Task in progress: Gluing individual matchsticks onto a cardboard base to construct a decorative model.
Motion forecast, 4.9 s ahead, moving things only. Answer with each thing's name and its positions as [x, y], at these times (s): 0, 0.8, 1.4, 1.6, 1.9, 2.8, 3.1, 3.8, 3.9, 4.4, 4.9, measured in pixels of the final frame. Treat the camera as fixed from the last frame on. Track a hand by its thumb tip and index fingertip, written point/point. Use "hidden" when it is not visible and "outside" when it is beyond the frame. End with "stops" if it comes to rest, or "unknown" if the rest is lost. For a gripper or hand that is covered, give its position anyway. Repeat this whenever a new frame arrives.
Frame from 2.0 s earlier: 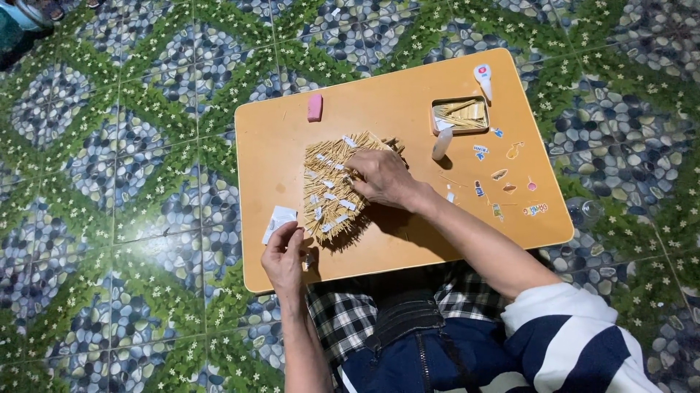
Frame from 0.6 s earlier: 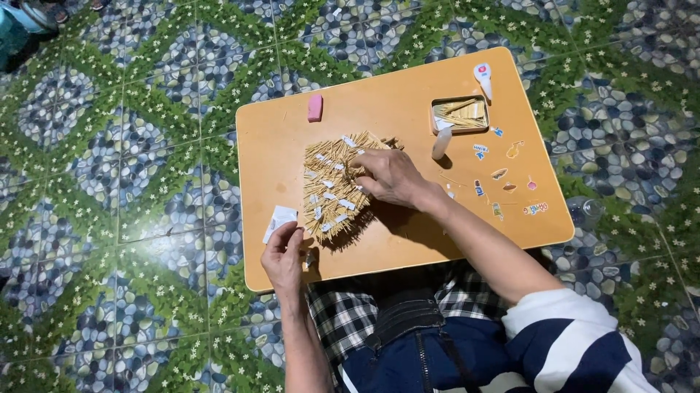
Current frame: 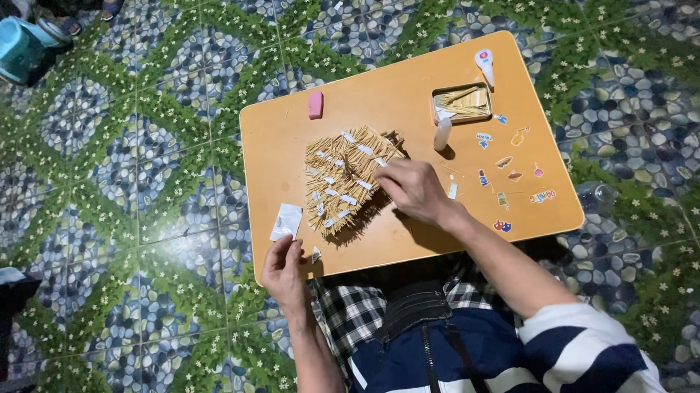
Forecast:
left hand: [296, 242]/[288, 237] [355, 293]/[361, 295] [359, 295]/[359, 290] [386, 288]/[387, 284] [403, 273]/[404, 270] [424, 252]/[426, 250] [426, 242]/[422, 227] [424, 247]/[428, 252] [423, 247]/[426, 251] [430, 244]/[431, 247] [420, 233]/[420, 234]
right hand: [379, 179]/[376, 182] [491, 241]/[494, 244] [481, 182]/[479, 176] [458, 191]/[456, 185] [442, 193]/[448, 199] [467, 170]/[471, 174] [457, 199]/[463, 206] [466, 193]/[469, 192] [465, 193]/[471, 195] [471, 185]/[474, 182] [447, 191]/[445, 196]

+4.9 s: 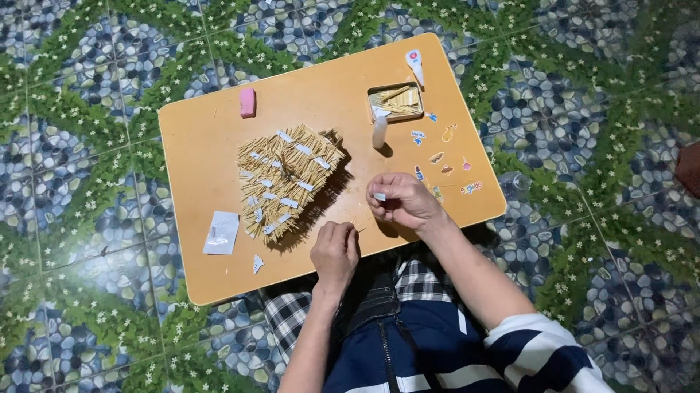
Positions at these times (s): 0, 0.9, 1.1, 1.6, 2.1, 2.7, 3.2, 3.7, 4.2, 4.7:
small white paper strip: [380, 196] [356, 228] [357, 235] [354, 245] [349, 238] [344, 234] [320, 138] [341, 202] [353, 226] [364, 246]
left hand: [353, 229]/[353, 230] [352, 235]/[355, 234] [351, 243]/[356, 241] [354, 242]/[355, 242] [346, 242]/[348, 251] [340, 240]/[344, 243] [335, 246]/[338, 244] [337, 246]/[339, 237] [360, 248]/[359, 245] [357, 247]/[359, 249]
right hand: [375, 186]/[374, 191] [360, 228]/[362, 227] [363, 227]/[362, 225] [363, 237]/[364, 239] [360, 233]/[364, 237] [356, 230]/[367, 235] [335, 136]/[344, 145] [348, 203]/[354, 210] [363, 260]/[371, 267] [369, 254]/[366, 252]

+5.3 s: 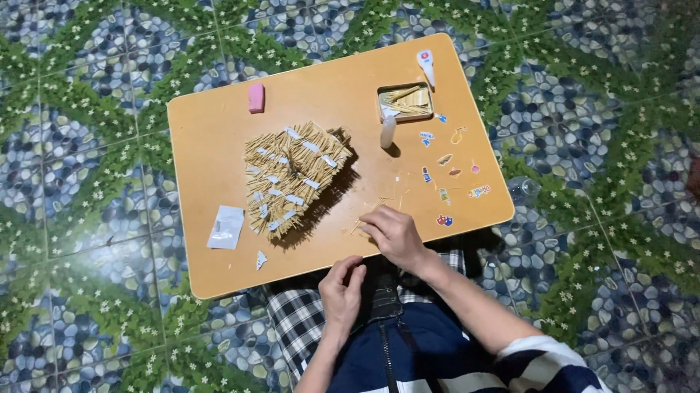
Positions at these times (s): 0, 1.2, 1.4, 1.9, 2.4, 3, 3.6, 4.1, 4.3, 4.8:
small white paper strip: hidden [341, 240] [326, 260] [335, 264] [334, 214] [320, 142] [321, 146] stops
left hand: [362, 270]/[361, 259] [338, 271]/[337, 264] [330, 270]/[318, 254] [326, 263]/[328, 259] [320, 214]/[323, 211] [305, 134]/[300, 116] [313, 142]/[312, 135] stops
right hand: [366, 227]/[363, 223] [346, 242]/[351, 247] [332, 258]/[335, 258] [349, 263]/[344, 264] [344, 215]/[347, 218] [327, 145]/[337, 151] [332, 148]/[335, 153] [338, 148]/[335, 150] [343, 146]/[334, 155] [348, 141]/[333, 155]

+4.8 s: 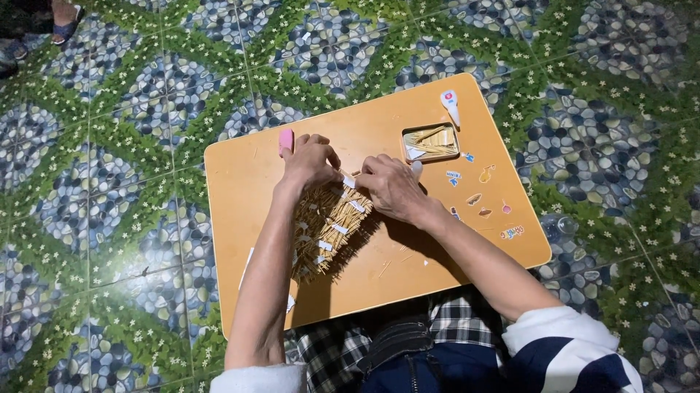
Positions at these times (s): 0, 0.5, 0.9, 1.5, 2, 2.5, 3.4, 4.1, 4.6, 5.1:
thin wooden matchstick: hidden hidden hidden hidden hidden hidden hidden hidden [395, 257] [420, 245]
left hand: [339, 177]/[339, 168] [337, 174]/[339, 166] [339, 176]/[338, 169] [340, 177]/[339, 170] [339, 176]/[339, 169] [339, 176]/[339, 169] [356, 268]/[358, 270] [380, 302]/[377, 298] [377, 300]/[375, 296] [399, 284]/[389, 274]
right hand: [374, 175]/[360, 188] [352, 177]/[356, 162] [352, 182]/[355, 163] [355, 185]/[352, 172] [354, 178]/[352, 180] [354, 179]/[353, 181] [439, 230]/[429, 225] [418, 259]/[413, 255] [404, 254]/[407, 260] [420, 272]/[420, 275]

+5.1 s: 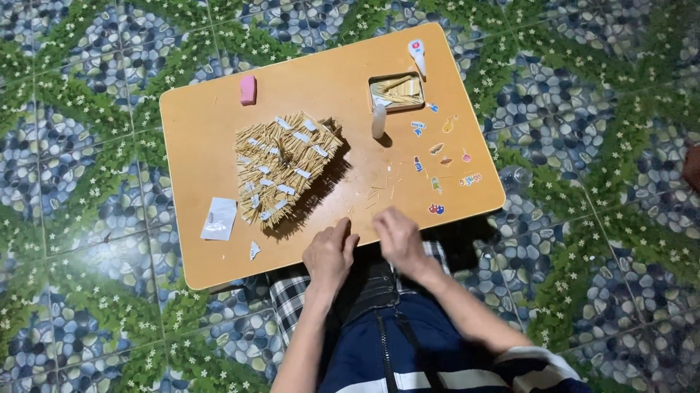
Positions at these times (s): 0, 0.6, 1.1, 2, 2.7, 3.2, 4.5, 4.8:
thin wooden matchstick: [378, 195] [410, 178] [406, 179] stops
left hand: [357, 233]/[348, 223] [346, 223]/[344, 223] [269, 269]/[266, 269] [277, 270]/[278, 270] [282, 275]/[281, 271] [256, 300]/[255, 295] [238, 313]/[235, 308] [247, 311]/[243, 304]
right hand: [377, 220]/[377, 223] [413, 185]/[411, 179] [412, 186]/[408, 183] [413, 189]/[409, 187] stops

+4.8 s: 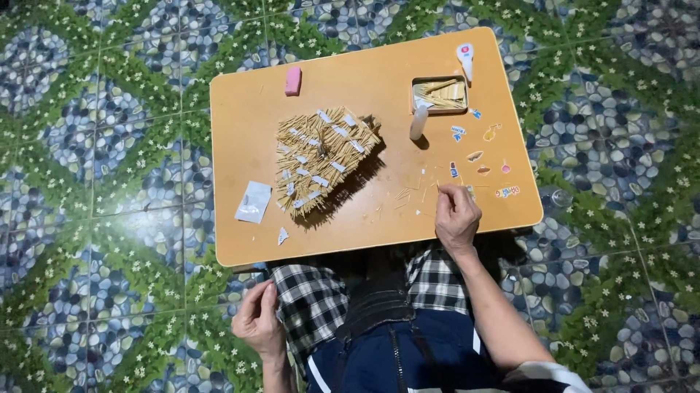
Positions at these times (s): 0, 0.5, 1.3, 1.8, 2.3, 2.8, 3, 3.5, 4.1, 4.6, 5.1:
thin wooden matchstick: [437, 183] [437, 187] [434, 189] [435, 190] [426, 192] [378, 178] [358, 172] [307, 157] [304, 144] stops
left hand: [269, 290]/[266, 284] [283, 289]/[279, 282] [296, 273]/[296, 266] [291, 273]/[291, 267] [318, 261]/[317, 250] [313, 215]/[314, 207] [291, 189]/[290, 184] [301, 167]/[297, 152] [299, 164]/[302, 148] [299, 159]/[300, 156] [297, 161]/[300, 154]
right hand: [444, 196]/[441, 191] [442, 196]/[440, 192] [441, 199]/[438, 194] [441, 200]/[439, 196] [428, 204]/[427, 198] [360, 160]/[358, 158] [332, 142]/[335, 137] [315, 151]/[312, 154] [313, 144]/[310, 146] [319, 139]/[311, 137] [319, 150]/[317, 151]

